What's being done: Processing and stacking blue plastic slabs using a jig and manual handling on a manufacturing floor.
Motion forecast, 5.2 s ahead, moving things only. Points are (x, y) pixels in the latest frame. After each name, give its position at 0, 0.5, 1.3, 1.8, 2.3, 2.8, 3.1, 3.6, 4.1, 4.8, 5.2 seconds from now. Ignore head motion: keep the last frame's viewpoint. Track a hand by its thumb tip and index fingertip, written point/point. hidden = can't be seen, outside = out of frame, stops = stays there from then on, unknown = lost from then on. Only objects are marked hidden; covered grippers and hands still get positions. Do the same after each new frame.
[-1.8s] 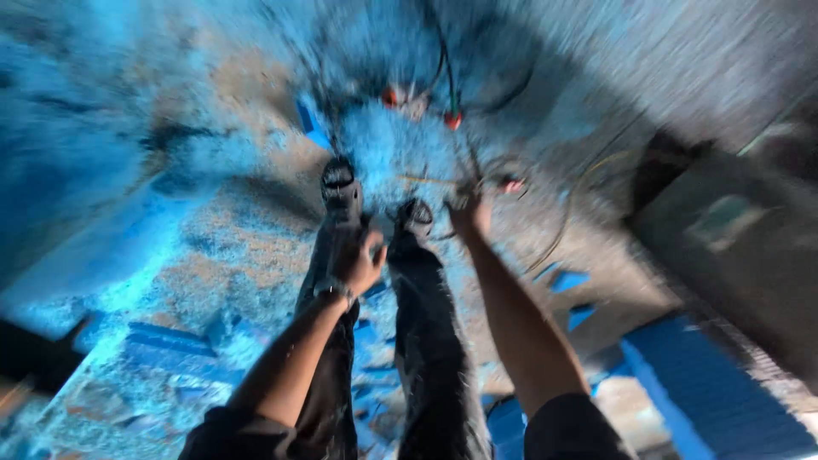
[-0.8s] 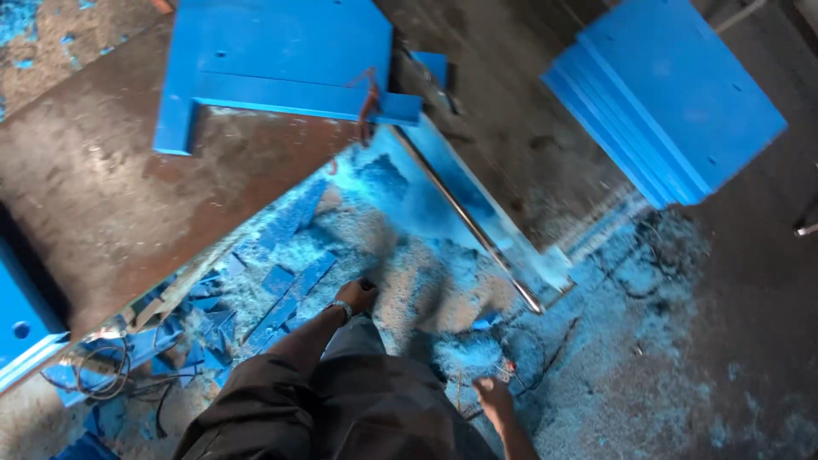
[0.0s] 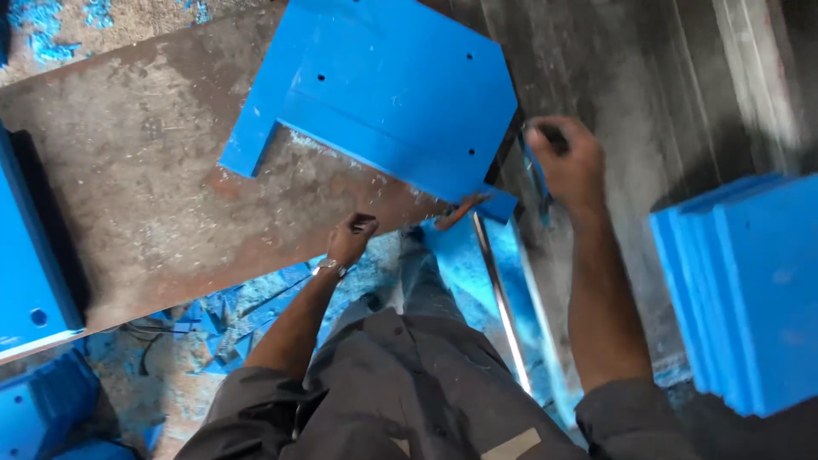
blue slab with cut corners: (403, 83) (403, 83) (409, 67) (321, 101) (276, 170) outside outside outside stops
small blue triangular offcut: (543, 165) (543, 165) (543, 165) (543, 165) (543, 165) (543, 165) (543, 165) (543, 165) (543, 165) (543, 165) (568, 145)
left hand: (374, 224)/(372, 220) (401, 155)/(385, 132) (407, 153)/(387, 129) (323, 129)/(369, 97) (208, 208)/(217, 201) outside/(6, 327) (16, 347)/(37, 350) outside (266, 228)/(268, 224) (382, 229)/(358, 192) (382, 228)/(355, 189)
right hand: (530, 134)/(538, 123) (485, 39)/(501, 27) (476, 51)/(481, 44) (404, 127)/(397, 87) (365, 121)/(392, 107) (47, 215)/(79, 197) (47, 253)/(82, 245) (191, 241)/(202, 238) (273, 263)/(283, 250) (574, 166)/(581, 169) (570, 149)/(593, 134)

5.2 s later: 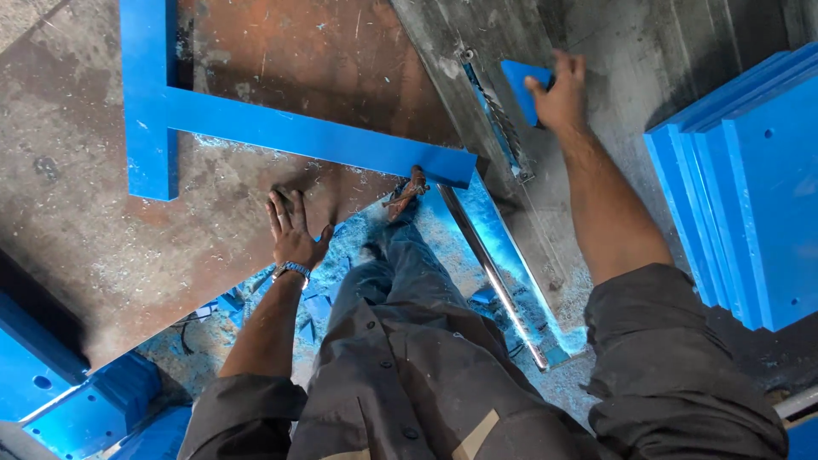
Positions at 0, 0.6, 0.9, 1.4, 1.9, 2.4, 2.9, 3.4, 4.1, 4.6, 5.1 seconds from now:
rectangular blue slab with holes: (782, 192) (782, 192) (782, 192) (782, 192) (782, 192) outside outside (798, 101) (365, 31) outside outside
small blue triangular offcut: (525, 87) (417, 249) hidden hidden hidden hidden hidden hidden hidden hidden hidden
sliding metal table with clamped blue jig: (166, 185) (166, 185) (161, 186) (152, 170) (163, 156) (158, 166) (160, 180) stops
left hand: (334, 226)/(293, 191) (332, 228)/(299, 197) (333, 234)/(301, 198) (334, 243)/(304, 201) (335, 243)/(307, 197) (330, 239)/(305, 201) (367, 174)/(357, 160) (593, 38)/(567, 50) (317, 89)/(320, 88) (246, 82)/(254, 88) (204, 75)/(169, 64)
right hand: (535, 81)/(562, 56) (421, 273)/(435, 238) (382, 312)/(384, 292) (483, 262)/(487, 256) (642, 207)/(635, 211) (753, 96)/(764, 112) (723, 121)/(744, 117) (696, 252)/(678, 248) (568, 164)/(571, 154) (455, 84)/(469, 83) (442, 73)/(462, 87)

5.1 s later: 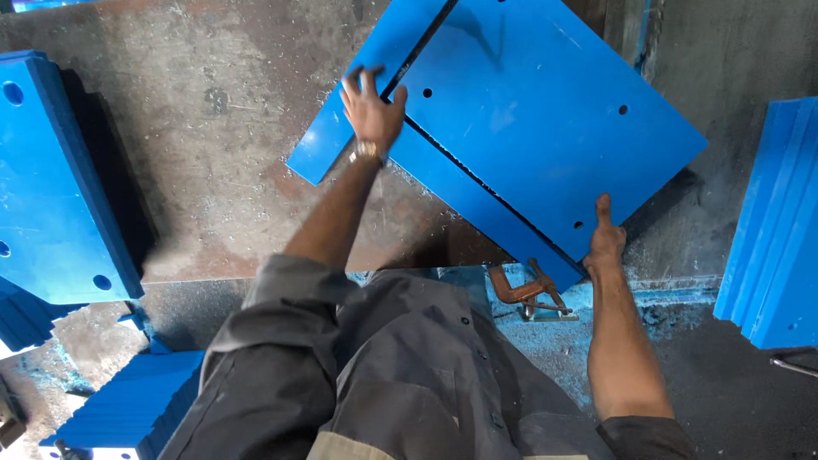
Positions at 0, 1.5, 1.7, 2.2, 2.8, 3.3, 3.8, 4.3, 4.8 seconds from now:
rectangular blue slab with holes: (543, 115) (519, 106) (524, 106) (532, 111) (540, 121) (535, 115) (526, 102) (530, 107) (532, 153)
left hand: (402, 90)/(378, 66) (414, 98)/(384, 20) (413, 96)/(382, 21) (409, 90)/(386, 13) (406, 84)/(386, 12) (408, 80)/(384, 6) (409, 84)/(391, 7) (409, 85)/(382, 29) (453, 348)/(460, 341)
right hand: (602, 197)/(597, 203) (566, 203)/(585, 227) (562, 214)/(577, 228) (557, 220)/(576, 231) (545, 232)/(565, 208) (541, 234)/(560, 203) (532, 237)/(558, 204) (554, 229)/(570, 206) (509, 348)/(503, 342)

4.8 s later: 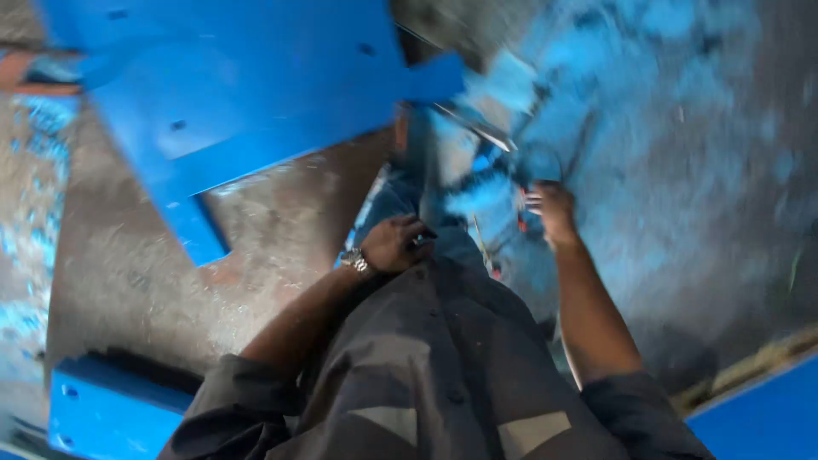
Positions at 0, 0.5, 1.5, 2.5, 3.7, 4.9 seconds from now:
red power plug with cable: (521, 226) (521, 226) (534, 255) (555, 245) (636, 234) hidden
left hand: (430, 249)/(432, 237) (557, 286)/(551, 280) (572, 287)/(569, 280) (574, 285)/(570, 278) (586, 296)/(581, 291) (95, 205)/(73, 198)
right hand: (537, 186)/(531, 188) (553, 308)/(549, 312) (573, 255)/(579, 253) (567, 244)/(577, 246) (543, 293)/(551, 289) (259, 276)/(249, 248)

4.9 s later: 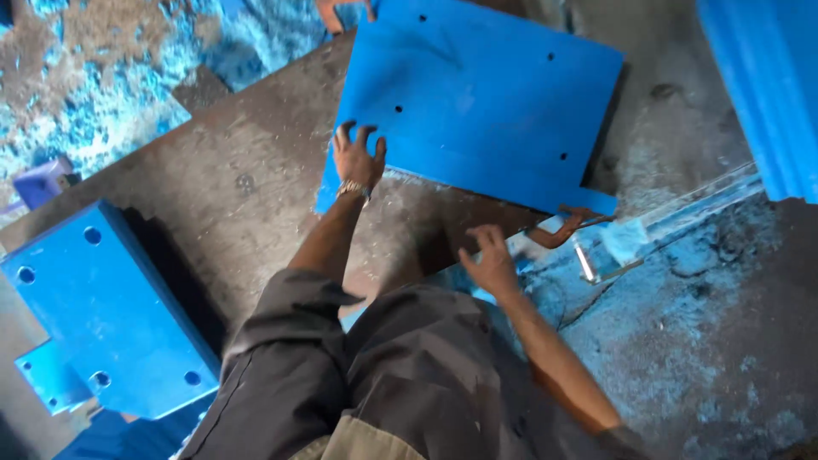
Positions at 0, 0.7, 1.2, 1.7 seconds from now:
rectangular blue slab with holes: (486, 96) (489, 61) (501, 52) (503, 52)
sliding metal table with clamped blue jig: (313, 204) (325, 158) stops
left hand: (383, 141)/(373, 127) (410, 105)/(403, 85) stops
right hand: (462, 251)/(470, 231) (508, 185)/(547, 132) (510, 181)/(553, 128) (510, 188)/(553, 124)

